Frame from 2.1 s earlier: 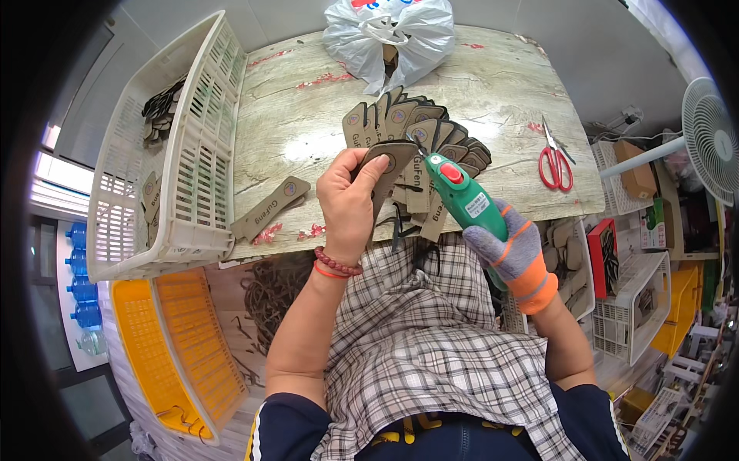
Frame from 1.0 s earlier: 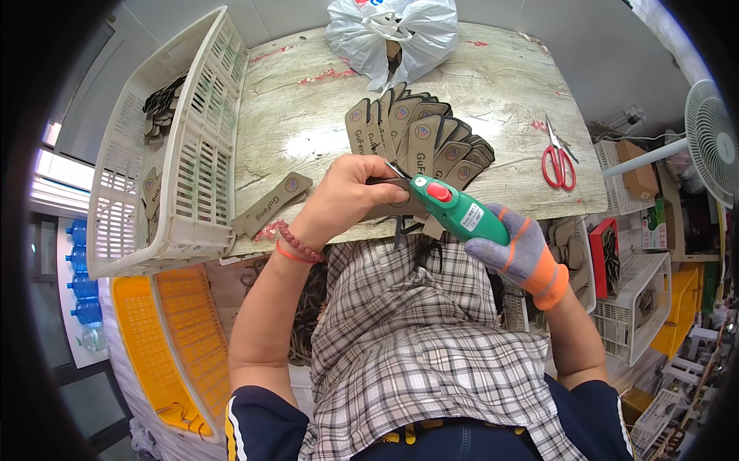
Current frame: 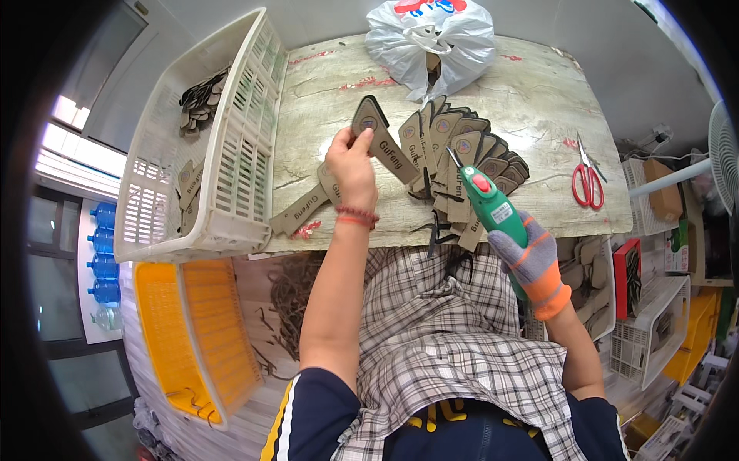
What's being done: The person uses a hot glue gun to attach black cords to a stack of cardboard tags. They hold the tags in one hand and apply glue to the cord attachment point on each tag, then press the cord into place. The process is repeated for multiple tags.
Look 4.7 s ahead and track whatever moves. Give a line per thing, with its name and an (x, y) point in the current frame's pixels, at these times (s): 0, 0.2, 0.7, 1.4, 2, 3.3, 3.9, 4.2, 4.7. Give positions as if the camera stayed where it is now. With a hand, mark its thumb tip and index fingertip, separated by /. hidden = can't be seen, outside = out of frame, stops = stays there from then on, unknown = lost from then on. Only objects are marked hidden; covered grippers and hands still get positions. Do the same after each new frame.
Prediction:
green electric cutting tool: (493, 205) (479, 204) (496, 211) (506, 213) (503, 224) (503, 214) (493, 203) (476, 200) (489, 202)
brown GuFeng tag: (386, 143) (413, 168) (462, 174) (441, 203) (423, 188) (325, 196) stops
brown GuFeng tag: hidden hidden (415, 139) (415, 139) (415, 139) (411, 150) (411, 156) (413, 158) (446, 168)
left hand: (370, 129)/(369, 124) (382, 144)/(383, 143) (438, 161)/(437, 162) (429, 175)/(436, 172) (416, 175)/(418, 173) (410, 141)/(391, 137) (403, 138)/(389, 131) (388, 139)/(389, 136) (434, 156)/(436, 155)
right hand: (490, 236)/(499, 220) (473, 238)/(487, 214) (487, 245)/(499, 225) (502, 248)/(510, 223) (504, 265)/(512, 229) (500, 241)/(507, 227) (488, 228)/(497, 216) (471, 231)/(486, 210) (482, 235)/(494, 213)

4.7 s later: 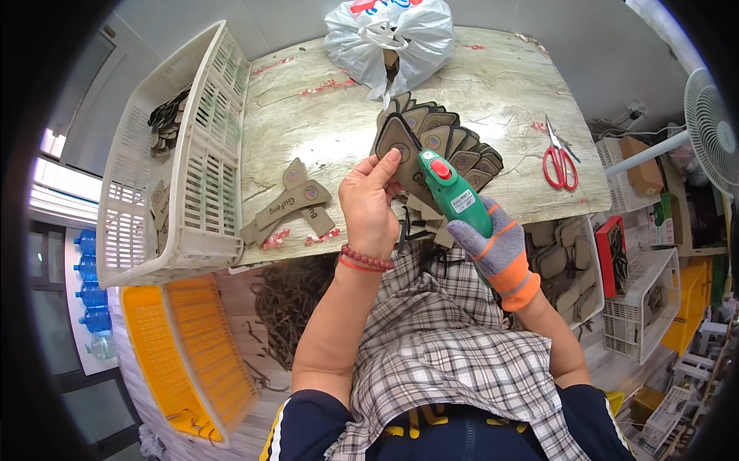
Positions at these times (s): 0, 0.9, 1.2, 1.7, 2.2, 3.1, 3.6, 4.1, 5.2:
green electric cutting tool: (455, 194) (467, 202) (468, 204) (469, 205) (469, 209) (467, 220) (466, 211) (466, 214) (443, 229)
brown GuFeng tag: (408, 164) (387, 185) (383, 178) (378, 172) (380, 178) (388, 193) (390, 201) (366, 182) (352, 183)
left hand: (394, 152)/(396, 151) (385, 165)/(388, 161) (380, 160)/(381, 159) (381, 157)/(382, 155) (385, 165)/(388, 164) (395, 185)/(392, 184) (398, 194)/(395, 193) (368, 167)/(368, 164) (377, 188)/(376, 188)
right hand: (450, 228)/(462, 205) (464, 237)/(472, 208) (466, 238)/(477, 207) (466, 241)/(475, 209) (470, 244)/(475, 212) (471, 259)/(477, 225) (470, 247)/(474, 217) (470, 249)/(477, 221) (442, 264)/(457, 232)

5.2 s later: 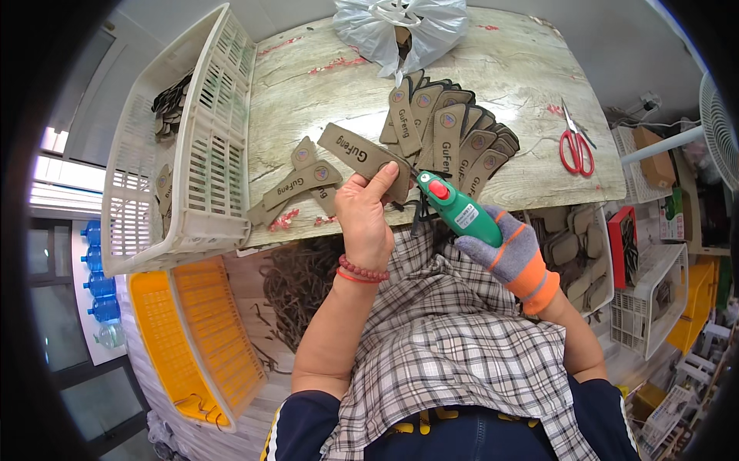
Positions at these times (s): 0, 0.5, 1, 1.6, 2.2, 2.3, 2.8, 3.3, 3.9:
green electric cutting tool: (458, 210) (449, 202) (496, 205) (479, 173) (477, 175) (477, 175) (485, 172) (490, 180) (490, 191)
brown GuFeng tag: (365, 158) (375, 166) (297, 187) stops
brown GuFeng tag: (403, 120) (403, 120) (403, 120) (386, 114) (431, 134) (433, 137) (437, 171) (410, 156) (400, 152)
left hand: (390, 165)/(389, 166) (399, 181)/(400, 176) (385, 132)/(375, 128) (365, 99)/(365, 97) (410, 118)/(411, 121) (415, 123)/(415, 126) (424, 145)/(424, 143) (405, 133)/(408, 132) (404, 143)/(399, 142)
right hand: (458, 246)/(473, 213) (450, 237)/(461, 205) (494, 231)/(502, 213) (473, 203)/(487, 184) (470, 210)/(481, 189) (471, 210)/(481, 189) (479, 209)/(490, 181) (487, 217)/(495, 187) (493, 231)/(499, 192)

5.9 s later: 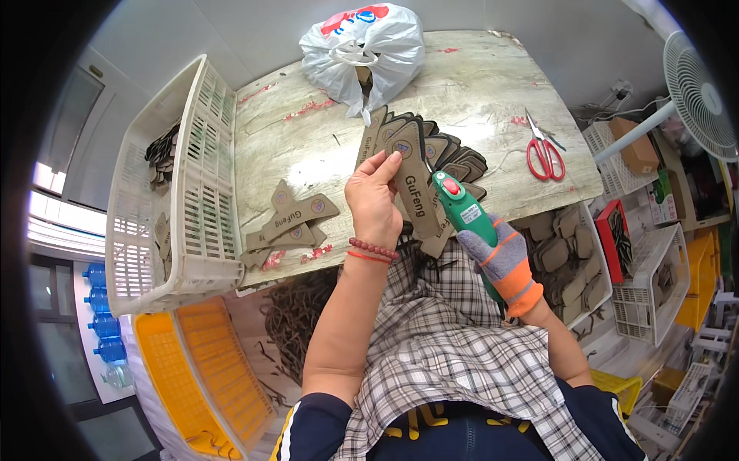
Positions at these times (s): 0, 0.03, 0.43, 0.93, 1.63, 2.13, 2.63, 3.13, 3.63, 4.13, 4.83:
green electric cutting tool: (464, 209) (464, 208) (472, 203) (477, 196) (473, 210) (464, 217) (471, 214) (484, 204) (438, 188) (454, 185) (465, 194)
brown GuFeng tag: (415, 184) (416, 177) (428, 175) (440, 198) (393, 185) (384, 198) (327, 216) (291, 234) stops
brown GuFeng tag: hidden hidden hidden (387, 144) (387, 144) (387, 144) (387, 144) (399, 148) (379, 158) (410, 164) (384, 189)
left hand: (395, 153)/(389, 150) (396, 152)/(390, 150) (411, 157)/(405, 159) (424, 179)/(420, 177) (387, 168)/(389, 167) (389, 186)/(388, 184) (334, 207)/(333, 204) (404, 133)/(392, 132) (350, 134)/(348, 135) (392, 151)/(393, 152) (379, 159)/(384, 157)
right hand: (461, 235)/(470, 222) (461, 236)/(470, 222) (467, 232)/(474, 221) (470, 226)/(478, 213) (474, 245)/(481, 222) (471, 253)/(474, 224) (475, 243)/(479, 222) (482, 231)/(489, 219) (432, 219)/(448, 201) (445, 219)/(459, 200) (462, 233)/(473, 195)

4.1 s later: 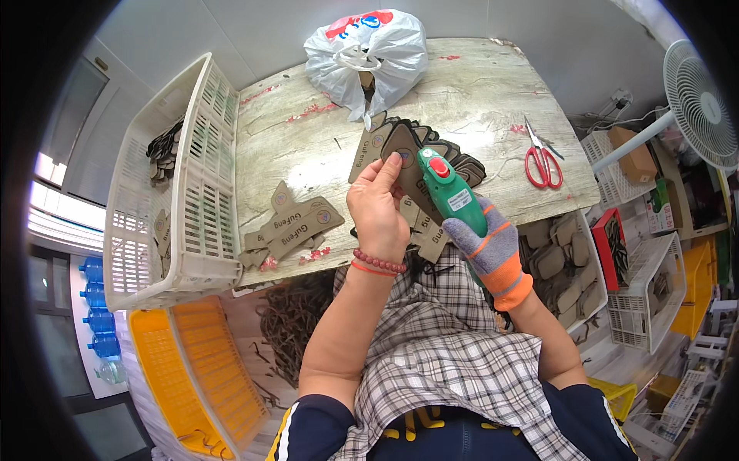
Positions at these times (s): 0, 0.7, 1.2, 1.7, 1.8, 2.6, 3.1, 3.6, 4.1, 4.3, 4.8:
green electric cutting tool: (453, 191) (464, 200) (467, 208) (460, 218) (457, 217) (433, 235) (431, 235) (434, 236) (420, 229) (441, 229) (466, 221)
brown GuFeng tag: (411, 168) (386, 192) (380, 181) (383, 198) (387, 203) (334, 210) (339, 196) (346, 199) (346, 211) (290, 218) (288, 226)
brown GuFeng tag: hidden hidden hidden hidden hidden (373, 164) (373, 164) (373, 164) (373, 164) (373, 164) (379, 148)
left hand: (393, 156)/(394, 157) (381, 163)/(385, 161) (380, 165)/(381, 166) (388, 187)/(385, 187) (390, 192)/(389, 190) (349, 208)/(347, 204) (363, 200)/(359, 201) (370, 203)/(366, 203) (370, 221)/(368, 218) (308, 211)/(313, 209) (378, 141)/(362, 134)
right hand: (444, 224)/(457, 205) (460, 238)/(472, 201) (469, 246)/(476, 207) (467, 255)/(470, 219) (464, 253)/(468, 217) (432, 265)/(446, 240) (430, 267)/(445, 239) (434, 269)/(447, 243) (423, 260)/(434, 236) (441, 259)/(452, 238) (463, 247)/(475, 231)

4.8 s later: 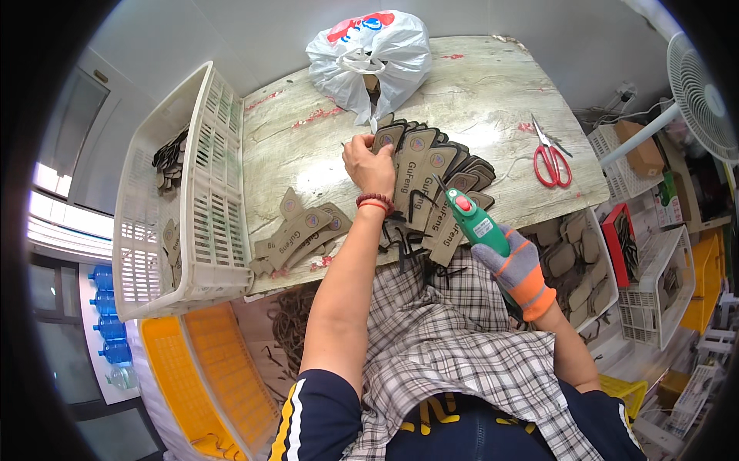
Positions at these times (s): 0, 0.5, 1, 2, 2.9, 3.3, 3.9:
green electric cutting tool: (477, 224) (451, 200) (462, 197) (474, 207) (465, 217) (468, 218) (448, 231)
brown GuFeng tag: (387, 152) (392, 163) (418, 175) (398, 191) (397, 210) (320, 169) (365, 196)
left hand: (385, 144)/(369, 138) (370, 148)/(371, 147) (407, 164)/(411, 164) (394, 172)/(396, 170) (405, 200)/(402, 198) (305, 183)/(306, 177) (383, 198)/(379, 191)
right hand: (474, 249)/(485, 233) (447, 229)/(460, 212) (454, 227)/(469, 205) (473, 242)/(480, 211) (469, 255)/(473, 218) (468, 251)/(476, 225) (447, 263)/(462, 240)

